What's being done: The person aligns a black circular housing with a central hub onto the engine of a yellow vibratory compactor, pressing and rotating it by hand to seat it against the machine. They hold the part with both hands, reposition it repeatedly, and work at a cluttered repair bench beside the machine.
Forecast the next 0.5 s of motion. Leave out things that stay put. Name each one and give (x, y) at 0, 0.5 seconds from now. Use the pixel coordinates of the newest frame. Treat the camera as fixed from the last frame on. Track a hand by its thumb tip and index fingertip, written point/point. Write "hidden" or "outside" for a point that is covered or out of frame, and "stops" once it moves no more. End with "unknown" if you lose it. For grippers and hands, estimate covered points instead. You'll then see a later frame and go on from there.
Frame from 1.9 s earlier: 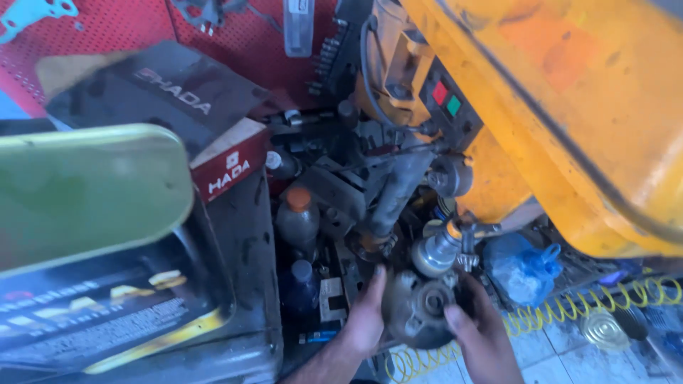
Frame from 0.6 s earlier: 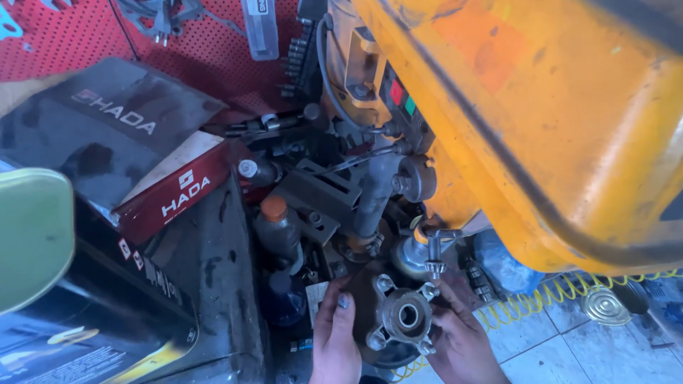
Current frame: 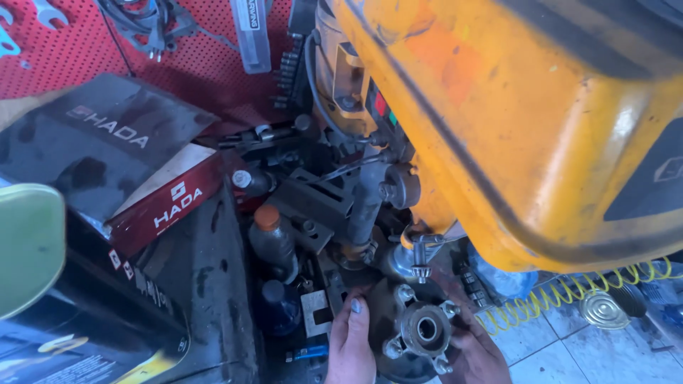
black circular hub housing: (414, 331) (432, 328)
left hand: (357, 300)/(376, 284) (373, 288)/(399, 281)
right hand: (454, 339)/(443, 288) (468, 337)/(458, 288)

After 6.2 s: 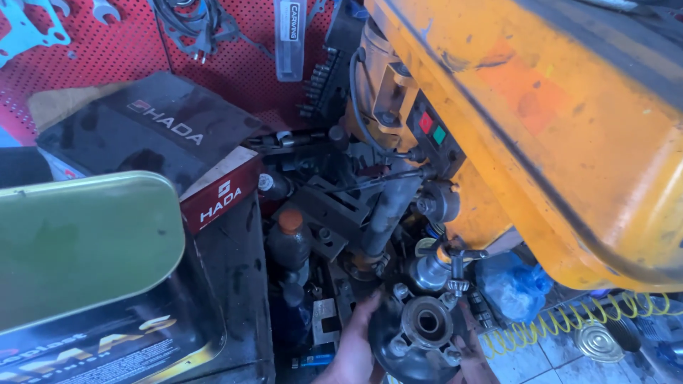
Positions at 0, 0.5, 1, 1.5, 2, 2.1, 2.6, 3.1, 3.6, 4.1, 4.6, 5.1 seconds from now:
black circular hub housing: (420, 329) (425, 326) (423, 323) (414, 346) (412, 336) (420, 337) (415, 325) (429, 341) (412, 320) (425, 321) (437, 343) (425, 339)
left hand: (372, 295)/(394, 293) (373, 291)/(390, 284) (376, 285)/(409, 290) (371, 322)/(400, 290) (373, 310)/(393, 302) (378, 300)/(403, 303) (370, 285)/(408, 284) (381, 297)/(417, 302) (359, 274)/(410, 271) (368, 275)/(415, 286) (376, 310)/(388, 310) (368, 301)/(385, 299)

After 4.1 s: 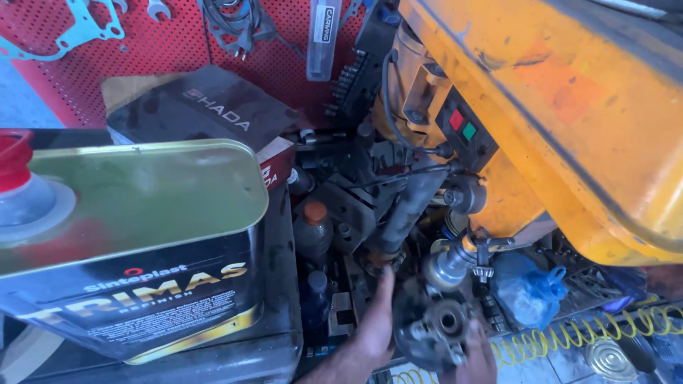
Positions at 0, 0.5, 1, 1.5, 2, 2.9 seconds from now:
black circular hub housing: (438, 323) (448, 347) (439, 339) (460, 331) (457, 323) (451, 329)
left hand: (386, 272)/(431, 287) (391, 307)/(402, 310) (385, 297)/(401, 298) (398, 279)/(418, 283) (399, 268)/(422, 273) (396, 283)/(408, 286)
right hand: (477, 324)/(461, 307) (514, 349)/(482, 327) (494, 322)/(467, 299) (517, 333)/(487, 311) (514, 324)/(485, 305) (497, 319)/(468, 296)

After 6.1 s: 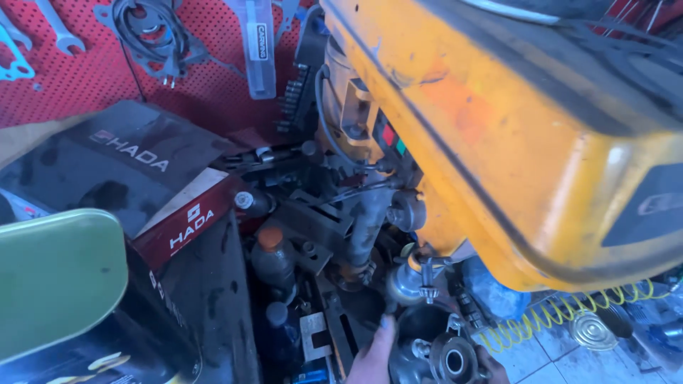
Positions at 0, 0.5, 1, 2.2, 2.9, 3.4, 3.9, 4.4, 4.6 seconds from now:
black circular hub housing: (440, 353) (446, 347) (454, 340) (459, 330) (460, 322) (466, 310) (458, 308) (462, 309) (461, 337)

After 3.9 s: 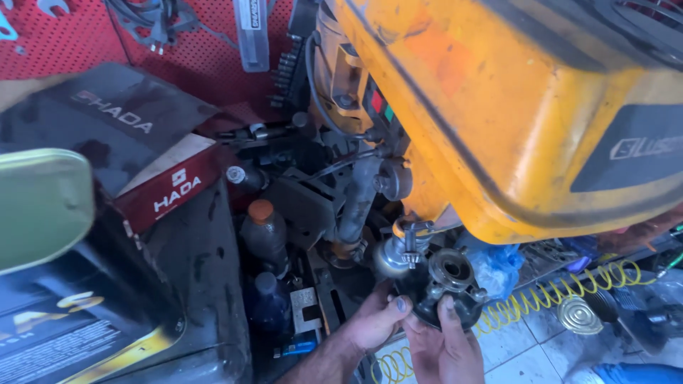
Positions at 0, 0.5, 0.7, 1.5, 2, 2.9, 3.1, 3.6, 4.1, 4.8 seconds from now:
black circular hub housing: (443, 287) (447, 288) (445, 314) (434, 311) (426, 303) (424, 298) (418, 298) (420, 343) (429, 307) (429, 302)
left hand: (402, 301)/(409, 272) (410, 312)/(418, 289) (400, 339)/(416, 300) (404, 305)/(403, 266) (392, 287)/(397, 265) (389, 285)/(384, 266) (388, 287)/(390, 266) (385, 369)/(398, 288) (402, 287)/(400, 260) (403, 281)/(395, 256)
right hand: (450, 303)/(434, 279) (441, 306)/(430, 279) (451, 343)/(446, 302) (470, 323)/(460, 285) (456, 308)/(453, 276) (454, 303)/(447, 274) (441, 305)/(438, 279) (454, 378)/(444, 308) (472, 300)/(444, 275) (473, 300)/(444, 279)

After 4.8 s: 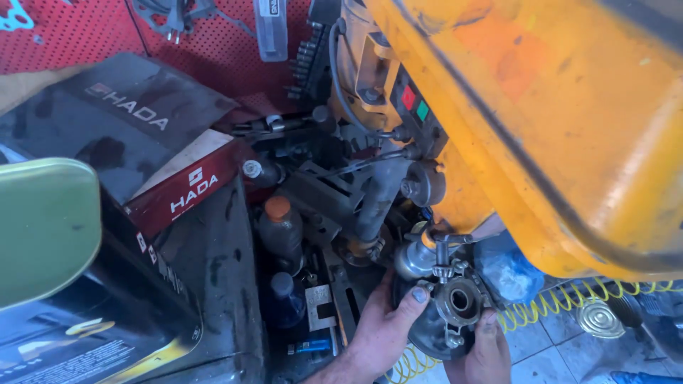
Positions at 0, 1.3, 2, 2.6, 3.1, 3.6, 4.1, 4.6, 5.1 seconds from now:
black circular hub housing: (447, 311) (444, 355) (429, 322) (402, 351) (416, 315) (419, 308) (395, 307) (384, 333) (375, 301)
left hand: (421, 290)/(413, 261) outside/(420, 310) (395, 310)/(401, 274) (355, 343)/(373, 304) (359, 288)/(371, 272) (358, 282)/(371, 267) (352, 287)/(363, 271) (331, 326)/(342, 299) (346, 297)/(339, 267)
right hand: (494, 311)/(463, 285) outside/(466, 345) (471, 320)/(450, 292) (431, 367)/(423, 316) (465, 316)/(442, 275) (451, 299)/(443, 273) (434, 295)/(425, 273) (418, 349)/(408, 310) (407, 318)/(400, 283)

